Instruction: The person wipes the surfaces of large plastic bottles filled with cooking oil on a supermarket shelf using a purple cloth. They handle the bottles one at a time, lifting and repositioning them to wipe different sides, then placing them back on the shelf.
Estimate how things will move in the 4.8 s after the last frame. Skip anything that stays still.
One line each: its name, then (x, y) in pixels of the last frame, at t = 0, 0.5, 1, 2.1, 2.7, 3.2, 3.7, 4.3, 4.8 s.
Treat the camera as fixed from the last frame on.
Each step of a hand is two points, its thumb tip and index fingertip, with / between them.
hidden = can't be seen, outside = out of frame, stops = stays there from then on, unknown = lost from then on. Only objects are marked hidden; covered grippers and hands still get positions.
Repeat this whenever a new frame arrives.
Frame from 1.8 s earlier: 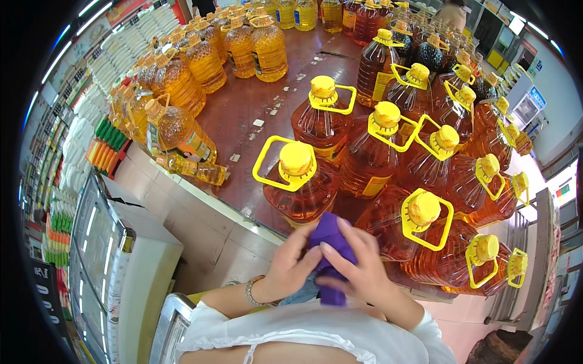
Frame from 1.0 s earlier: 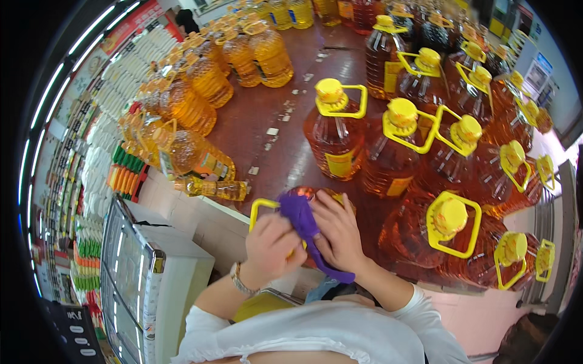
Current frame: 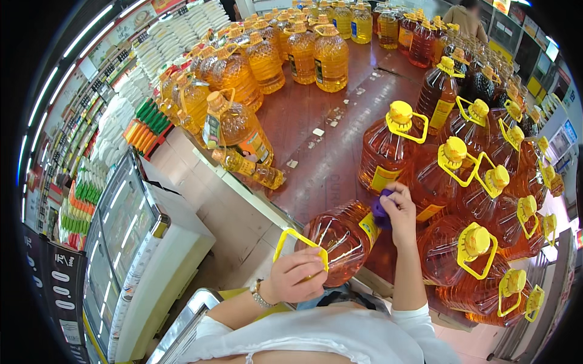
purple cloth: (383, 207) (371, 202) (386, 232) (508, 352) (489, 299) (523, 267) (518, 245) (538, 240) (540, 266)
amber oil bottle with yellow cap: (335, 242) (349, 238) (367, 214) (366, 197) stops
amber oil bottle with yellow cap: (529, 237) (529, 237) (529, 237) (529, 237) (529, 237) (529, 237) (529, 237) (532, 254) (525, 263)
left hand: (323, 278)/(327, 274) (323, 270)/(330, 269) (383, 185)/(382, 183) (466, 318)/(474, 309) (513, 315)/(522, 306) (534, 316)/(538, 306) (549, 233)/(553, 221) (541, 258)/(546, 251) (544, 279)/(549, 275)
right hand: (379, 200)/(379, 204) (373, 197)/(368, 199) (371, 241)/(368, 234) (499, 362)/(505, 352) (486, 306)/(494, 296) (523, 268)/(526, 260) (517, 248)/(520, 244) (538, 247)/(539, 240) (540, 263)/(538, 267)

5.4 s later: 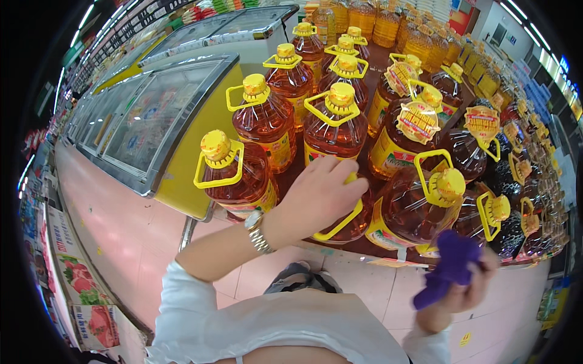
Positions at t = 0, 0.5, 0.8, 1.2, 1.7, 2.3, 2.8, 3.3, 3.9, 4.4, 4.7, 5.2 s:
purple cloth: (450, 264) (319, 147) (344, 136) (313, 141) (368, 52) (371, 113) (345, 97) (350, 97) (356, 96) (313, 83) (347, 99) (383, 67)
amber oil bottle with yellow cap: (335, 132) (328, 134) (332, 141) (329, 139) (333, 144) (332, 150) (334, 150) (337, 156) (333, 144) (331, 141) (331, 140) (334, 135)
left hand: (349, 202)/(358, 189) (317, 113)/(316, 107) (319, 116)/(315, 110) (319, 113)/(318, 106) (351, 116)/(348, 97) (353, 121)/(345, 108) (353, 127)/(345, 113) (351, 128)/(343, 113) (351, 114)/(341, 102) (349, 120)/(343, 103) (350, 114)/(338, 102) (350, 77)/(349, 67)
right hand: (447, 278)/(457, 251) (342, 149)/(336, 142) (355, 154)/(345, 147) (339, 153)/(323, 144) (379, 47)/(357, 40) (341, 109)/(336, 110) (316, 111)/(307, 109) (326, 116)/(330, 121) (358, 109)/(352, 105) (324, 103)/(323, 100) (368, 106)/(356, 107) (386, 77)/(378, 76)

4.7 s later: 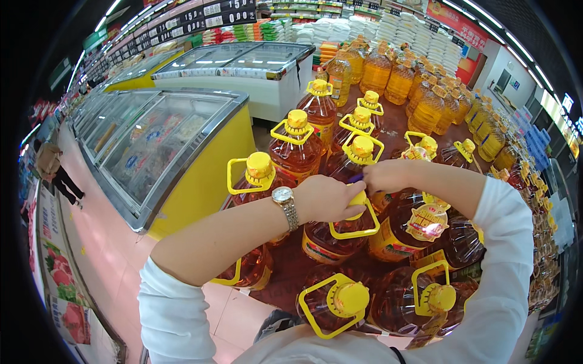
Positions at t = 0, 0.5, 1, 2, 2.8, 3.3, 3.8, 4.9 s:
purple cloth: (356, 179) (399, 148) (375, 205) (506, 223) (466, 254) (501, 302) (458, 315) (518, 324)
dark oil bottle with orange cap: hidden hidden hidden (491, 314) (491, 314) (491, 314) (491, 314) (484, 323)
left hand: (359, 212)/(348, 193) (364, 157)/(364, 144) (363, 159)/(365, 146) (376, 156)/(382, 139) (492, 229)/(501, 214) (454, 333)/(474, 315) (447, 321)/(451, 316) (500, 327)/(504, 322)
right hand: (377, 190)/(365, 190) (401, 160)/(392, 158) (378, 196)/(373, 195) (511, 242)/(500, 232) (479, 259)/(477, 257) (499, 316)/(503, 302) (440, 340)/(452, 327) (512, 331)/(521, 320)

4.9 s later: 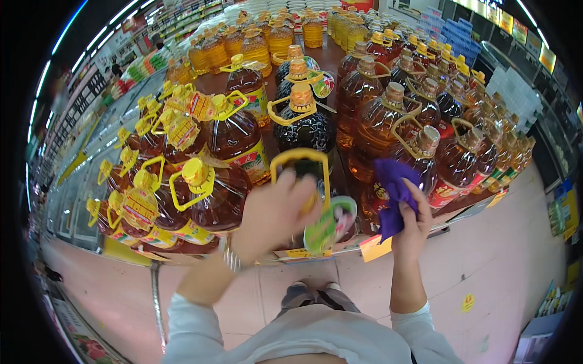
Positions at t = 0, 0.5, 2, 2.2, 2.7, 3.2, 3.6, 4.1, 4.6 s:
purple cloth: (396, 191) (339, 222) (332, 119) (335, 128) (316, 123) (350, 128) (277, 136) (305, 126) (269, 84)
dark oil bottle with orange cap: (305, 207) (296, 267) (312, 203) (313, 193) stops
dark oil bottle with orange cap: (303, 130) (303, 130) (303, 130) (299, 133) (295, 145) (304, 137) (305, 142) stops
dark oil bottle with orange cap: (297, 89) (297, 89) (297, 89) (297, 89) (297, 89) (297, 89) (300, 97) (301, 102) (298, 98)
left hand: (316, 203)/(306, 192) (296, 329)/(293, 321) (339, 156)/(328, 150) (322, 88)/(312, 85) (303, 104)/(295, 99) (319, 98)/(309, 96) (287, 75)/(286, 81) (264, 90)/(266, 96) (258, 25)/(264, 24)
right hand: (395, 207)/(398, 183) (336, 233)/(329, 225) (333, 117)/(330, 110) (323, 110)/(319, 106) (311, 120)/(310, 114) (345, 131)/(348, 116) (290, 159)/(274, 143) (298, 160)/(301, 156) (274, 83)/(272, 83)

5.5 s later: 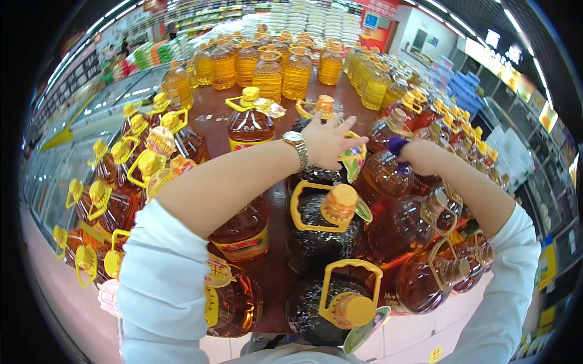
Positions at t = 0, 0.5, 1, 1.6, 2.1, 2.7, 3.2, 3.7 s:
purple cloth: (397, 146) (351, 166) (403, 171) (423, 187) (422, 300) (426, 289) (395, 308) (430, 225)
dark oil bottle with orange cap: (321, 171) (321, 171) (325, 168) (332, 167) stops
brown oil bottle with gold cap: (426, 283) (426, 283) (426, 283) (426, 283) (426, 283) (410, 320) (393, 323) (434, 314)
left hand: (336, 164)/(364, 136) (348, 147)/(361, 119) (357, 149)/(357, 128) (411, 173)/(415, 165) (464, 276)/(474, 252) (417, 350)/(426, 340) outside/(381, 360) (441, 317)/(448, 315)
right hand: (411, 166)/(406, 165) (333, 158)/(330, 155) (399, 173)/(399, 176) (431, 213)/(415, 209) (407, 312)/(411, 300) (424, 291)/(418, 280) (394, 306)/(388, 308) (415, 220)/(426, 201)

